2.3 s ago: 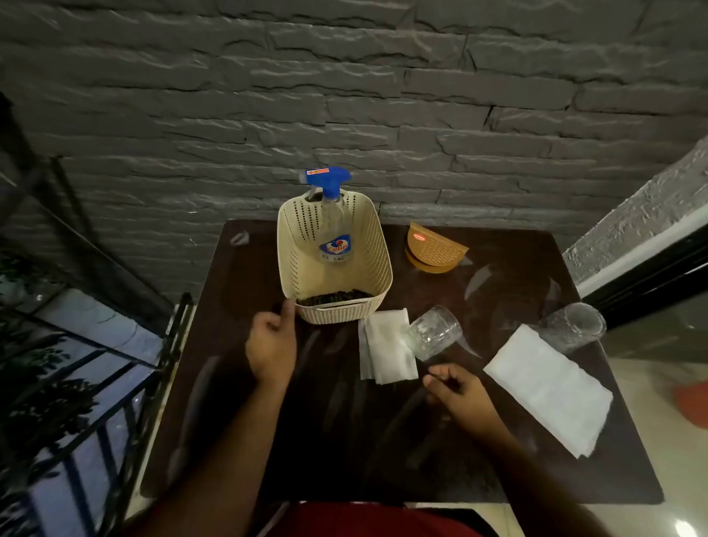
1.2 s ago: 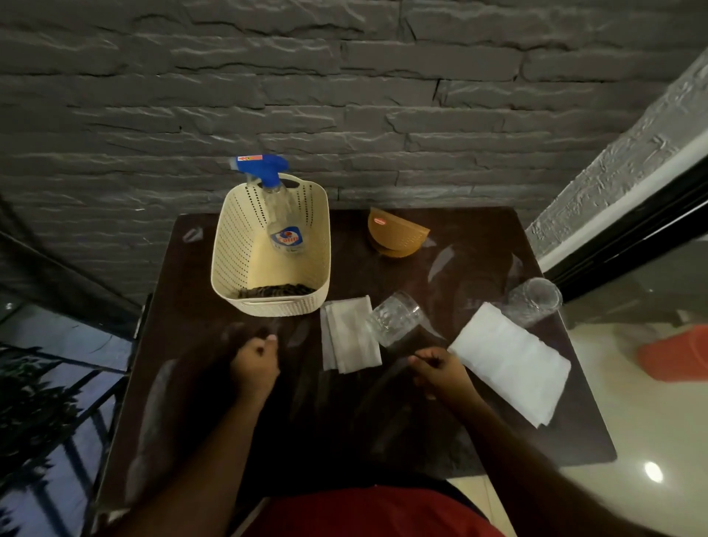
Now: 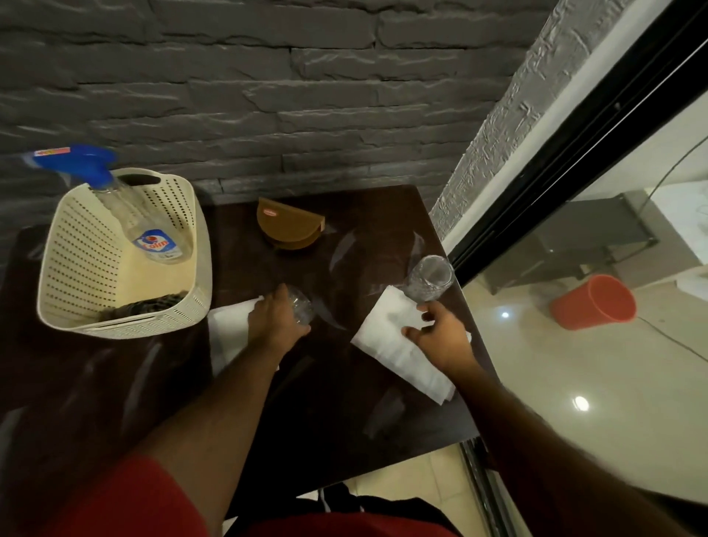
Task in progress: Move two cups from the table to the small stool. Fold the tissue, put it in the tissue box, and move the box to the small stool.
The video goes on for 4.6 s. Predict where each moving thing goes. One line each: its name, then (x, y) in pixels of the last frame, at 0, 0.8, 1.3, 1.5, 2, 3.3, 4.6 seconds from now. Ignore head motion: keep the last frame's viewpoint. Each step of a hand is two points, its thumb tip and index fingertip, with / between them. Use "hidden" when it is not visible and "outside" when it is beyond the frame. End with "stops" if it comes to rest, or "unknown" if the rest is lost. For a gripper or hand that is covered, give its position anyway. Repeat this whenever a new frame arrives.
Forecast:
clear glass cup: (297, 308) (253, 294) (151, 321) (33, 410) outside outside hidden
clear glass cup: (428, 279) (413, 257) (263, 265) (185, 304) outside outside hidden
left hand: (312, 326)/(283, 284) (280, 310)/(230, 278) (197, 330)/(118, 309) (93, 404)/outside outside outside (230, 376)/(213, 353)
right hand: (403, 326)/(420, 306) (394, 243)/(418, 243) (272, 271)/(260, 265) (181, 325)/(169, 294) outside outside (314, 367)/(317, 349)

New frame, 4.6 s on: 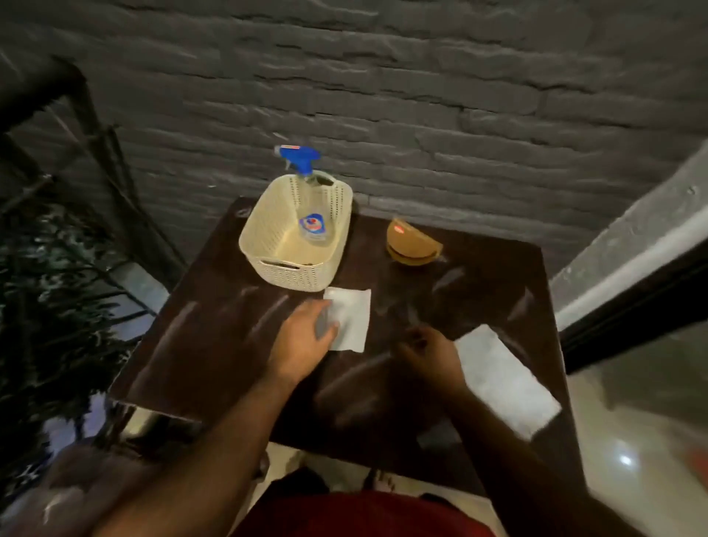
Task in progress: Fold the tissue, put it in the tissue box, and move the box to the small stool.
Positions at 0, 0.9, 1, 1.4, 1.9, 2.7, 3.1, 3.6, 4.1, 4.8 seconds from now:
narrow folded white tissue: (346, 319) (348, 318) (348, 319) (358, 313) (360, 302) (319, 296) (321, 307) (392, 308) (422, 346) (412, 345)
wide white tissue: (507, 381) (507, 381) (507, 381) (496, 373) (498, 376) (392, 340) (385, 345) (376, 338) (377, 346) (373, 347)
left hand: (336, 323)/(330, 303) (344, 327)/(320, 315) (343, 326)/(320, 316) (353, 308)/(343, 311) (361, 292)/(358, 288) (318, 288)/(314, 280) (319, 300)/(318, 291) (386, 330)/(391, 321) (361, 337)/(354, 340) (349, 360)/(332, 353)
right hand: (398, 348)/(404, 337) (392, 373)/(401, 367) (396, 372)/(405, 367) (439, 373)/(447, 370) (441, 381)/(461, 367) (365, 355)/(362, 348) (346, 336)/(350, 345) (390, 298)/(380, 322) (418, 340)/(416, 341) (414, 335)/(412, 341)

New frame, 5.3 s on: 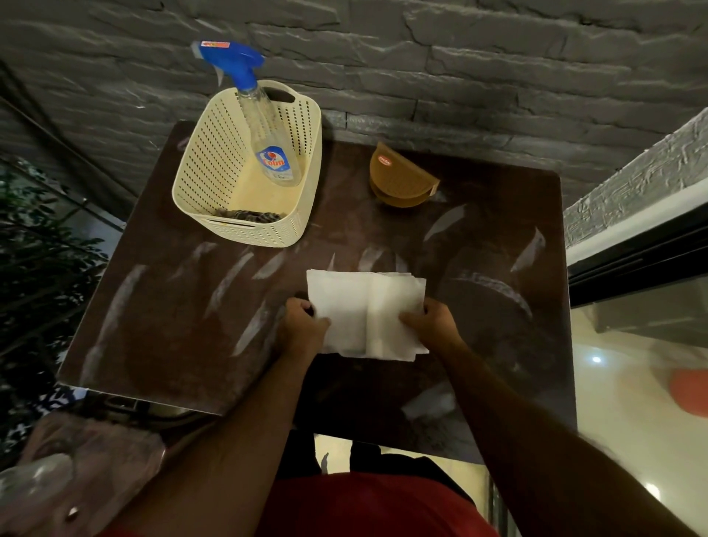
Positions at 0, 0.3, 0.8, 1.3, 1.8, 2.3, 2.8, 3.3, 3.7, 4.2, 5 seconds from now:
wide white tissue: (356, 313) (350, 314) (352, 314) (366, 315) (390, 303) (390, 315) (395, 310) (380, 290) (372, 326) (377, 317) (377, 317)
left hand: (329, 322)/(310, 309) (326, 323)/(309, 308) (321, 321)/(309, 307) (352, 323)/(351, 304) (421, 331)/(426, 323) (364, 316)/(355, 310) (384, 310)/(375, 314) (367, 310)/(364, 299) (343, 320)/(326, 301) (374, 245)/(371, 226) (364, 224)/(363, 202)
right hand: (403, 315)/(406, 311) (385, 307)/(383, 303) (404, 317)/(408, 312) (406, 305)/(413, 307) (412, 306)/(411, 313) (405, 305)/(416, 309) (402, 308)/(417, 304) (383, 301)/(387, 293) (385, 321)/(383, 302) (400, 223)/(415, 187) (411, 195)/(410, 178)

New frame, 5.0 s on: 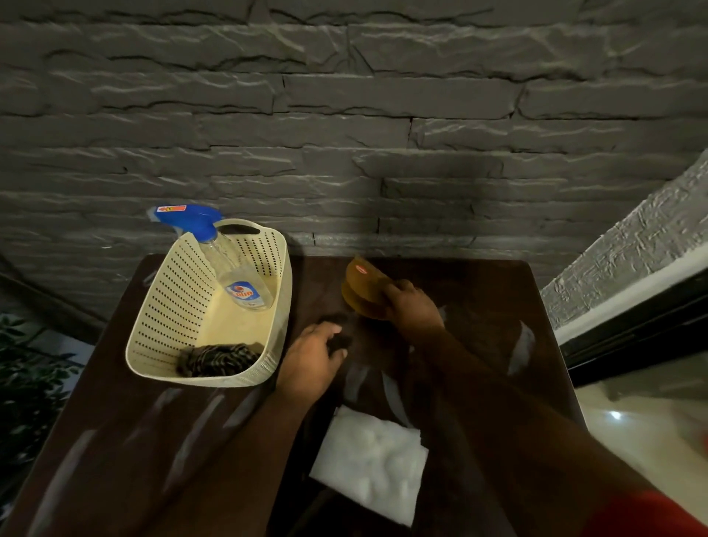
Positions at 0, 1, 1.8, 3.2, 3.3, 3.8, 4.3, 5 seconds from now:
wide white tissue: (371, 463) (371, 463) (379, 483) (387, 358) (387, 357) (386, 361) (386, 357) (381, 357)
brown semicircular tissue holder: (370, 290) (385, 372) (385, 372) (385, 372) (385, 372) (385, 372) (385, 372) (382, 366)
left hand: (342, 350)/(339, 326) (343, 406)/(331, 384) (369, 458)/(368, 452) (364, 364)/(365, 358) (361, 368)/(361, 349) (364, 362)/(372, 348) (356, 349)/(359, 341) (360, 376)/(360, 343)
right hand: (388, 308)/(384, 290) (453, 362)/(456, 350) (378, 491)/(384, 439) (417, 366)/(411, 355) (415, 365)/(412, 347) (406, 368)/(400, 355) (415, 352)/(413, 344) (407, 366)/(398, 340)

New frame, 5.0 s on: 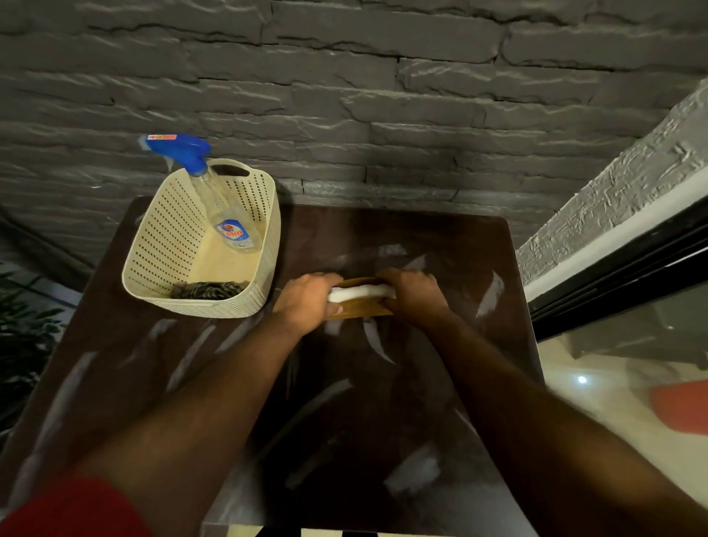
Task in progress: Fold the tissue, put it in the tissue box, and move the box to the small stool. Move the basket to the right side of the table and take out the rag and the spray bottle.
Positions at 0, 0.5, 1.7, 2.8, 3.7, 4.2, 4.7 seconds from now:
cream plastic basket: (204, 241) (204, 241) (204, 241) (204, 241) (204, 241) (215, 248) (225, 248)
wide white tissue: (361, 292) (251, 282) outside hidden hidden hidden hidden
brown semicircular tissue holder: (361, 301) (255, 301) outside hidden hidden hidden hidden
left hand: (341, 308)/(342, 280) (221, 323)/(206, 277) outside outside (133, 302)/(127, 278) (152, 234)/(151, 209) (150, 261)/(146, 249)
right hand: (384, 301)/(378, 279) (277, 293)/(259, 256) outside outside (250, 314)/(267, 298) (199, 236)/(219, 207) (253, 271)/(266, 251)

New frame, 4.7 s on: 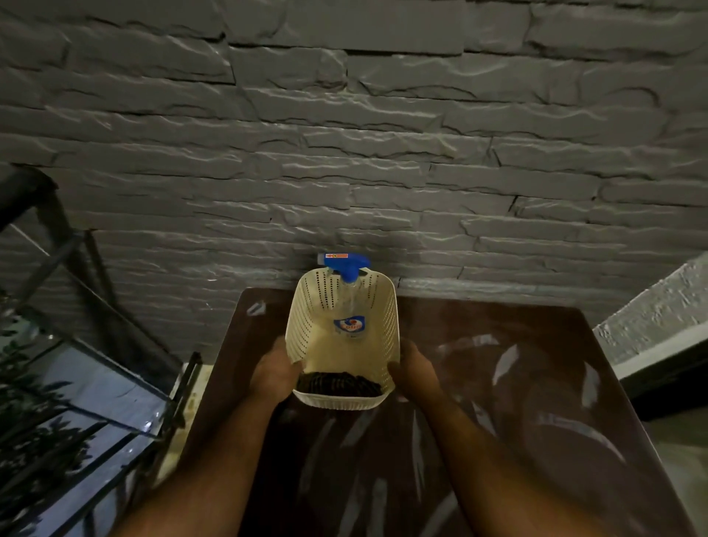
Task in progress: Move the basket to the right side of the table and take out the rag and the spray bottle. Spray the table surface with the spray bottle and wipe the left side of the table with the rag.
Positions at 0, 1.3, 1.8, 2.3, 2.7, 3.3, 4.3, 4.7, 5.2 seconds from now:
cream plastic basket: (343, 339) (593, 428) (594, 436) (598, 427) stops
spray bottle with blue nozzle: (348, 301) (348, 301) (348, 301) (562, 377) (568, 387) (614, 325) (382, 392) (384, 387) (403, 407)
dark checked rag: (338, 384) (338, 384) (338, 384) (338, 384) (624, 510) (575, 417) (259, 395) (254, 399) (254, 416)
left hand: (298, 356)/(288, 343) (572, 458)/(557, 425) (594, 486)/(574, 444) (661, 486)/(653, 475) (609, 506)/(598, 474) (655, 459)/(645, 430) (244, 413)/(243, 398) (231, 416)/(235, 393) (238, 446)/(235, 429)
right hand: (392, 366)/(394, 346) outside/(704, 466) outside (653, 407)/(658, 375) (652, 405)/(646, 385) outside (308, 378)/(316, 365) (300, 362)/(313, 356) (335, 413)/(342, 400)

